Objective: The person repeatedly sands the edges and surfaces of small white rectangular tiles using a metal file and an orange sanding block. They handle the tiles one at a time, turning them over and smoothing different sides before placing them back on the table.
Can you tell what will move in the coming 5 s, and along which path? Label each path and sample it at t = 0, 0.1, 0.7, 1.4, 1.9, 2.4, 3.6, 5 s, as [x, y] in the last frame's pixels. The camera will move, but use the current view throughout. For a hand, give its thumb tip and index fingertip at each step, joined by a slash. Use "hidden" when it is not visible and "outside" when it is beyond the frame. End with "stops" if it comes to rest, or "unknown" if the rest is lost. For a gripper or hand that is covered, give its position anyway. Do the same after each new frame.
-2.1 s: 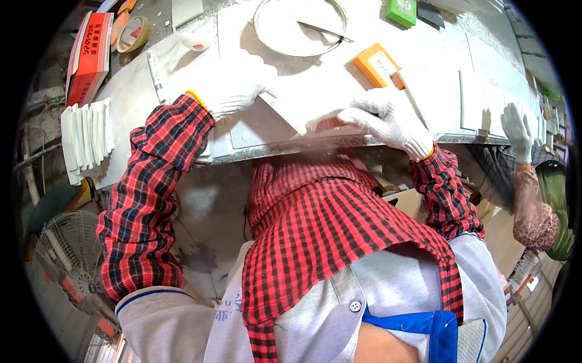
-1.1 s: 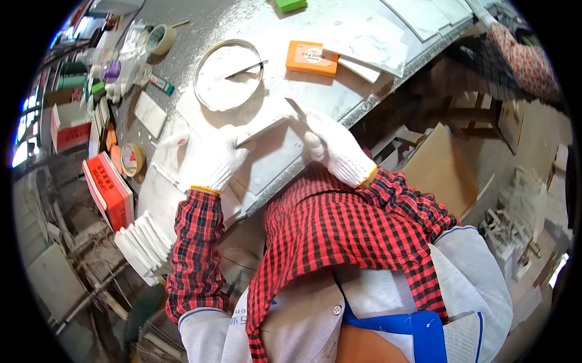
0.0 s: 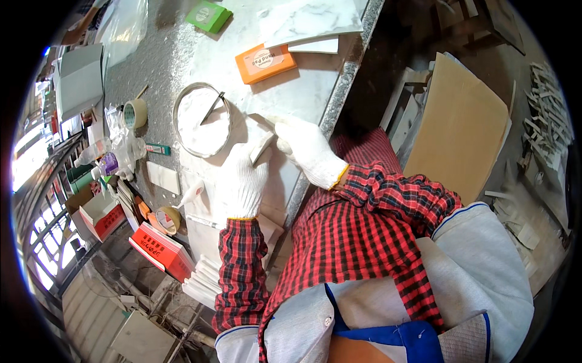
white marble tile: [262, 147] [262, 147] [262, 151] [262, 152] [261, 152] [260, 152] [254, 168] [267, 150]
flat metal file blade: [261, 121] [261, 120] [260, 128] [259, 128] [259, 129] [261, 133] [293, 104] [242, 147]
left hand: [265, 150]/[268, 136] [265, 150]/[267, 136] [266, 152]/[266, 142] [265, 154]/[265, 141] [265, 152]/[266, 143] [264, 154]/[265, 143] [261, 169]/[259, 153] [270, 146]/[244, 132]
right hand: [279, 127]/[266, 123] [280, 127]/[266, 120] [278, 135]/[266, 127] [276, 134]/[261, 129] [276, 133]/[261, 127] [280, 137]/[264, 132] [313, 121]/[293, 113] [255, 148]/[261, 139]

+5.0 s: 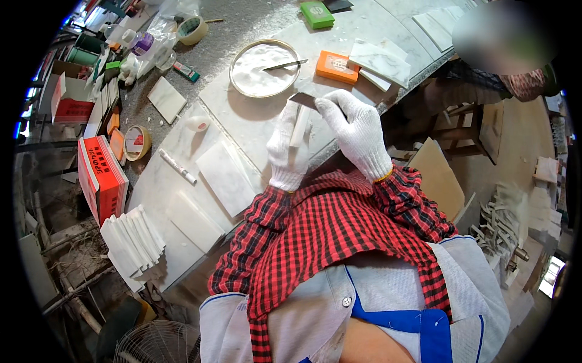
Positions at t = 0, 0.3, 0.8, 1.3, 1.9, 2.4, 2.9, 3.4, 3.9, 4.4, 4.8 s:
white marble tile: [299, 125] [302, 123] [310, 137] [310, 149] [322, 150] [323, 163] [320, 134] [302, 124] [302, 119] [313, 118] [308, 138]
flat metal file blade: [306, 101] [324, 114] [348, 78] [332, 90] [352, 120] [351, 148] [347, 100] [313, 113] [291, 124] [359, 84] [375, 109]
left hand: [304, 124]/[292, 100] [308, 124]/[301, 99] [319, 118]/[322, 114] [311, 121]/[316, 129] [288, 116]/[314, 117] [277, 135]/[318, 130] [307, 148]/[303, 126] [293, 140]/[289, 120] [296, 145]/[291, 123] [301, 126]/[300, 109] [321, 124]/[318, 123]
right hand: [321, 106]/[321, 106] [336, 120]/[330, 129] [334, 109]/[341, 90] [329, 115]/[327, 104] [334, 152]/[333, 125] [337, 178]/[335, 144] [337, 137]/[337, 103] [329, 119]/[323, 121] [304, 138]/[302, 136] [358, 98]/[356, 96] [380, 101]/[367, 113]

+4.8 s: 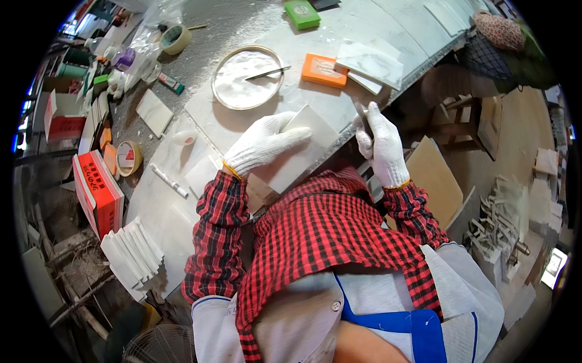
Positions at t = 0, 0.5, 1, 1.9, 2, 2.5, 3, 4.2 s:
white marble tile: [295, 148] [304, 160] [305, 166] [308, 163] [309, 163] [310, 165] [337, 146] [319, 147]
flat metal file blade: [362, 116] [362, 112] [278, 90] [260, 97] stops
orange sanding block: [325, 70] [325, 70] [325, 70] [308, 63] [302, 58] [387, 112] [377, 166] [358, 164]
left hand: [306, 134]/[305, 130] [320, 141]/[323, 136] [321, 146]/[316, 139] [330, 154]/[321, 143] [329, 155]/[319, 145] [331, 163]/[323, 139] [349, 159]/[364, 128] [313, 166]/[336, 135]
right hand: [368, 106]/[355, 119] [357, 121]/[357, 121] [306, 88]/[289, 80] [306, 76]/[306, 50] [297, 71]/[301, 44] [398, 110]/[374, 90] [387, 166]/[378, 152] [370, 164]/[358, 153]

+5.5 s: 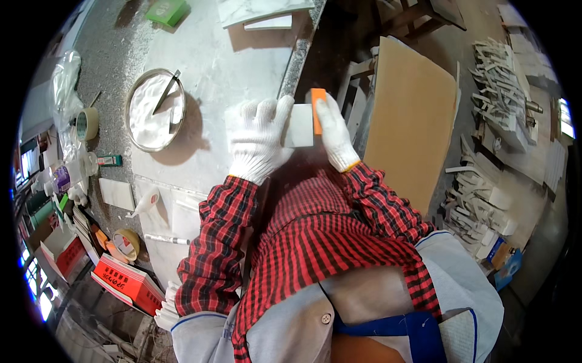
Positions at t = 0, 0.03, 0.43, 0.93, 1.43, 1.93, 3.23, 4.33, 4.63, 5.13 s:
white marble tile: [277, 125] [277, 125] [278, 125] [279, 124] [284, 140] [278, 145] [281, 149] [280, 147] [280, 146] [239, 133]
orange sanding block: [318, 111] [320, 113] [322, 143] [307, 100] [340, 123] [331, 143] [324, 149] [333, 132] [294, 137] [324, 96]
left hand: [285, 131]/[290, 98] [284, 130]/[290, 98] [285, 127]/[289, 100] [284, 129]/[293, 98] [284, 140]/[301, 118] [277, 141]/[285, 103] [279, 138]/[286, 106] [275, 143]/[282, 108] [274, 138]/[286, 107] [228, 121]/[261, 100]
right hand: [321, 100]/[319, 91] [327, 103]/[324, 94] [319, 136]/[330, 107] [305, 100]/[314, 87] [342, 116]/[334, 99] [326, 145]/[323, 123] [319, 147]/[315, 124] [334, 125]/[332, 107] [296, 137]/[297, 126] [324, 98]/[326, 71]

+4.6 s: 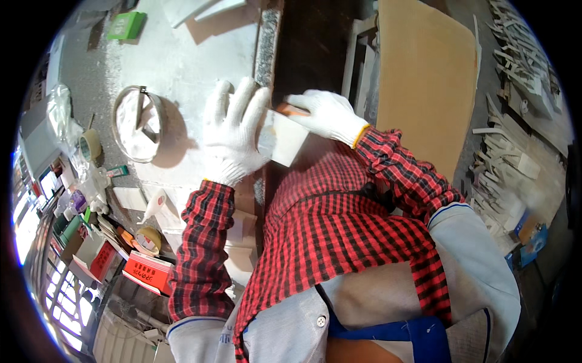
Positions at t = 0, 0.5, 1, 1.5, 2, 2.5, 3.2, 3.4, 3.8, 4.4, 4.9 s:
white marble tile: [268, 132] [207, 138] [210, 152] [216, 119] [205, 109] [225, 131] [193, 135] [211, 139] [209, 131] [206, 106] [206, 132]
orange sanding block: [295, 112] [315, 65] [210, 57] [203, 64] [203, 64] [203, 64] [203, 64] [203, 64] [196, 71] [176, 166] [186, 68]
left hand: [262, 123]/[265, 90] [186, 133]/[227, 94] [164, 151]/[212, 100] [167, 121]/[225, 70] [188, 112]/[184, 107] [202, 142]/[193, 134] [167, 191]/[176, 156] [198, 158]/[201, 149] [209, 147]/[213, 140] [223, 147]/[211, 142] [200, 161]/[204, 147]
right hand: [290, 116]/[293, 102] [303, 72]/[305, 39] [200, 80]/[184, 50] [188, 22]/[186, 12] [183, 80]/[170, 71] [189, 90]/[188, 99] [193, 97]/[200, 107] [190, 111]/[200, 113] [209, 79]/[185, 70] [200, 165]/[171, 165] [197, 75]/[178, 60]

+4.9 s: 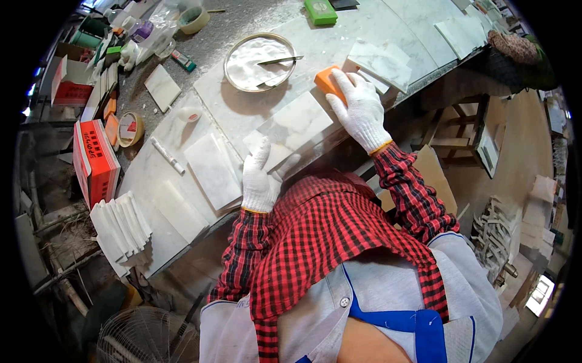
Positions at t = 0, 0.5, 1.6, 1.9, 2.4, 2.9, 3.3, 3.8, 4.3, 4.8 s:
white marble tile: [288, 131] [309, 141] [278, 129] [305, 135] [260, 100] [267, 106] [263, 112] [257, 121] [301, 165] [297, 159]
orange sanding block: [334, 84] [335, 79] [337, 107] [310, 78] [335, 89] [340, 93] [340, 93] [340, 93] [340, 93] [334, 94]
left hand: [262, 142]/[271, 136] [253, 143]/[292, 133] [267, 130]/[273, 118] [296, 135]/[298, 122] [249, 108]/[254, 92] [237, 107]/[247, 88] [235, 114]/[252, 100] [236, 130]/[243, 109] [304, 170]/[302, 143] [295, 148]/[293, 142]
right hand: [331, 96]/[336, 73] [316, 86]/[304, 92] [336, 117]/[338, 85] [312, 92]/[315, 56] [332, 103]/[333, 75] [294, 136]/[298, 105] [288, 147]/[306, 96] [309, 126]/[302, 114] [310, 143]/[306, 130] [326, 104]/[322, 77]

